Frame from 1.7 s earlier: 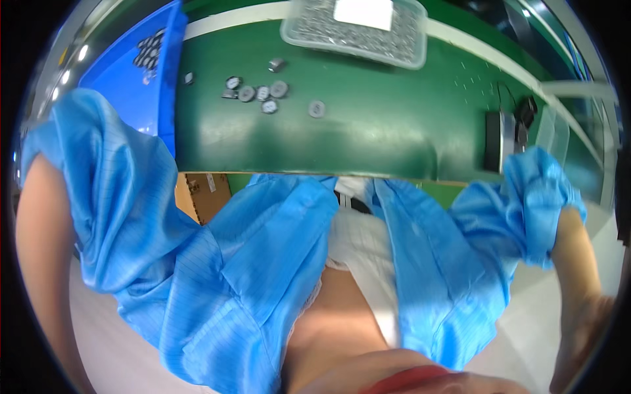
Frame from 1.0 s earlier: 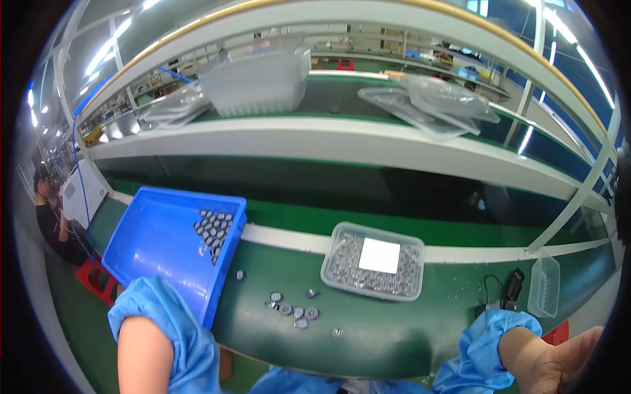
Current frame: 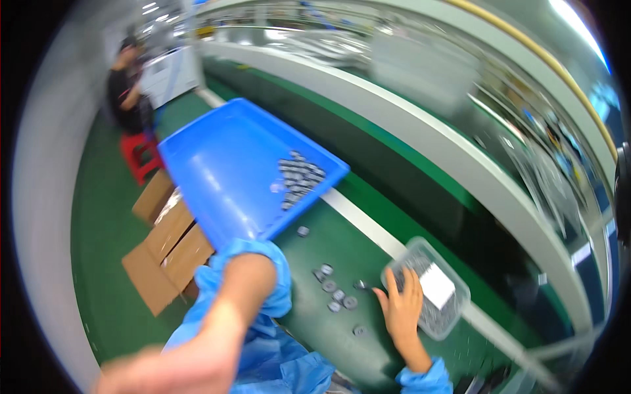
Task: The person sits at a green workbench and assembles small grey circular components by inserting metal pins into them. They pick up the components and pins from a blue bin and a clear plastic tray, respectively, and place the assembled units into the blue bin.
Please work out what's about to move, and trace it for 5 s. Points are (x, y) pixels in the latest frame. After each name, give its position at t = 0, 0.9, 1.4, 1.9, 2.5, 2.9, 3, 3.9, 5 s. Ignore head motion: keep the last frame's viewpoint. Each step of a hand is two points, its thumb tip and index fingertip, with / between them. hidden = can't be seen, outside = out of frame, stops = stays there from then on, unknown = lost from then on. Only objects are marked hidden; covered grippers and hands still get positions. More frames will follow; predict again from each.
clear plastic lid with white label: (428, 287) (428, 287) (428, 287) (428, 287) (433, 283) (437, 279) (436, 280) (462, 324) (462, 324)
clear plastic tray of metal pin parts: (425, 291) (425, 291) (425, 291) (425, 291) (425, 291) (425, 291) (438, 277) (429, 285) (436, 284)
right hand: (379, 291)/(392, 270) (399, 311)/(417, 300) (389, 306)/(415, 299) (384, 306)/(407, 298) (385, 301)/(401, 294) (398, 283)/(411, 279) (397, 282)/(411, 278) (525, 325)/(526, 334) (468, 298)/(466, 306)

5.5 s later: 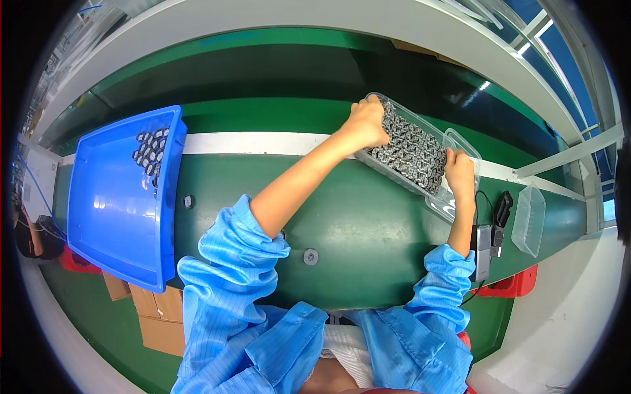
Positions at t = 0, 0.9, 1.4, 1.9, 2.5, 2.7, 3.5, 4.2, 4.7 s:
first strip of metal pin parts: hidden (320, 140) (307, 168) (301, 140) (303, 153) (307, 155) (313, 165) (332, 181) (324, 187)
second strip of metal pin parts: hidden (317, 150) (306, 173) (286, 173) (286, 173) (286, 173) (286, 173) (286, 173) hidden
left hand: (376, 134)/(372, 106) (324, 158)/(334, 124) (301, 178)/(312, 159) (286, 145)/(289, 132) (291, 146)/(295, 140) (295, 152)/(298, 142) (296, 160)/(292, 160) (284, 172)/(280, 163) (300, 196)/(311, 177)
right hand: (448, 149)/(451, 160) (460, 148)/(468, 149) (321, 177)/(325, 162) (328, 146)/(331, 138) (300, 158)/(301, 141) (300, 158)/(301, 140) (307, 161)/(316, 158) (317, 189)/(325, 179) (315, 199)/(312, 182)

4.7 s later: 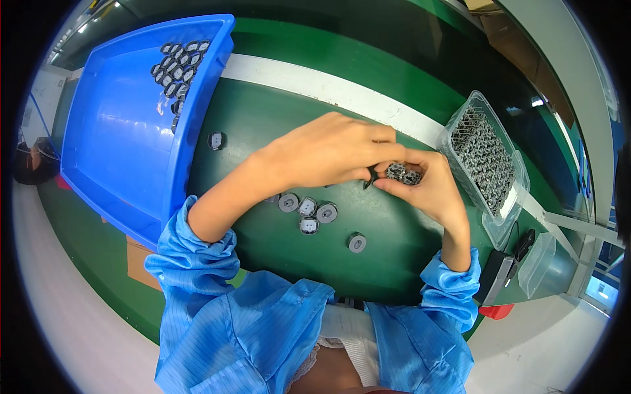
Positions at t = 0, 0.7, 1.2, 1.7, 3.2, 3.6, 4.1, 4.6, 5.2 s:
first strip of metal pin parts: (397, 173) (400, 158) (396, 151) (389, 142) hidden hidden hidden hidden hidden
second strip of metal pin parts: hidden hidden hidden hidden (411, 148) (415, 153) (425, 152) (415, 147) (395, 162)
left hand: (368, 176)/(389, 159) (396, 145)/(390, 141) (395, 128)/(383, 148) (400, 144)/(380, 146) (382, 152)/(375, 139) (394, 142)/(394, 132) (394, 141)/(396, 132) (384, 140)/(402, 131) (381, 159)/(375, 151)
right hand: (380, 182)/(381, 160) (414, 142)/(397, 151) (411, 129)/(394, 151) (413, 133)/(390, 150) (415, 152)/(430, 135) (401, 151)/(409, 149) (396, 154)/(413, 139) (399, 144)/(416, 148) (386, 174)/(397, 150)

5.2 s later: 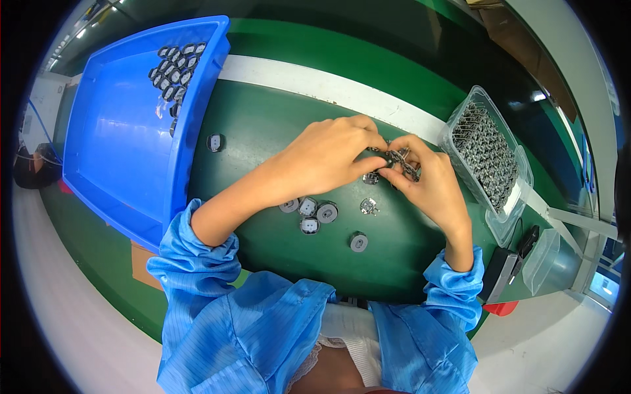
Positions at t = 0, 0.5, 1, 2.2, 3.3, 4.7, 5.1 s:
second strip of metal pin parts: (394, 160) (404, 144) (393, 150) hidden hidden hidden hidden
short strip of metal pin parts: hidden hidden hidden (364, 150) (388, 164) (409, 148) (402, 151)
left hand: (380, 156)/(374, 148) (408, 149)/(388, 149) (398, 129)/(382, 147) (355, 162)/(361, 134) (362, 168)/(362, 156) (397, 131)/(384, 141) (397, 131)/(384, 153)
right hand: (386, 171)/(396, 147) (405, 151)/(413, 130) (417, 129)/(396, 137) (397, 168)/(381, 126) (388, 157)/(390, 142) (403, 150)/(413, 157) (409, 143)/(408, 162)

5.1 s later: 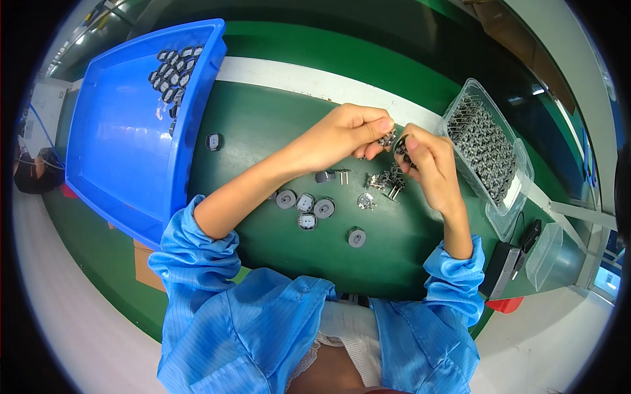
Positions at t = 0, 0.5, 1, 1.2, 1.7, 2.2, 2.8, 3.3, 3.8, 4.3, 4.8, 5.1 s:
third strip of metal pin parts: hidden hidden hidden hidden hidden hidden hidden (461, 122) (427, 130) (395, 154) (393, 157) (396, 153)
left hand: (391, 124)/(379, 148) (397, 147)/(384, 146) (397, 131)/(377, 149) (393, 141)/(379, 145) (391, 117)/(386, 135) (398, 135)/(391, 146) (385, 147)/(379, 145) (383, 145)/(381, 145) (405, 164)/(409, 138) (399, 140)/(391, 158) (401, 146)/(390, 157) (397, 145)/(382, 158)
right hand: (403, 136)/(404, 156) (398, 129)/(398, 135) (426, 127)/(392, 128) (407, 137)/(409, 96) (421, 121)/(398, 136) (412, 126)/(398, 150) (423, 133)/(426, 133) (454, 131)/(454, 118) (431, 144)/(435, 136) (382, 164)/(392, 158) (401, 138)/(389, 154) (405, 133)/(393, 160)

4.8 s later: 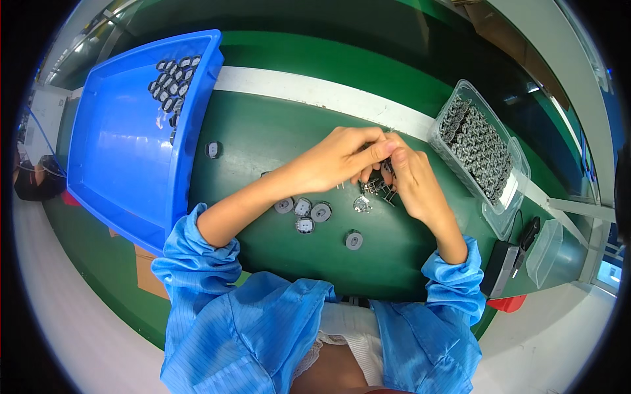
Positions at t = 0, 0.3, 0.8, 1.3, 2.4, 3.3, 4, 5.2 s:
left hand: (394, 149)/(384, 160) (390, 149)/(376, 162) (393, 152)/(383, 160) (388, 138)/(384, 158) (397, 144)/(386, 167) (367, 165)/(360, 153) (340, 141)/(348, 113) (416, 136)/(403, 114)
right hand: (394, 142)/(383, 158) (397, 136)/(388, 163) (402, 144)/(397, 100) (401, 134)/(391, 157) (417, 135)/(405, 139) (355, 226)/(354, 219) (457, 130)/(450, 124) (467, 117)/(455, 106)

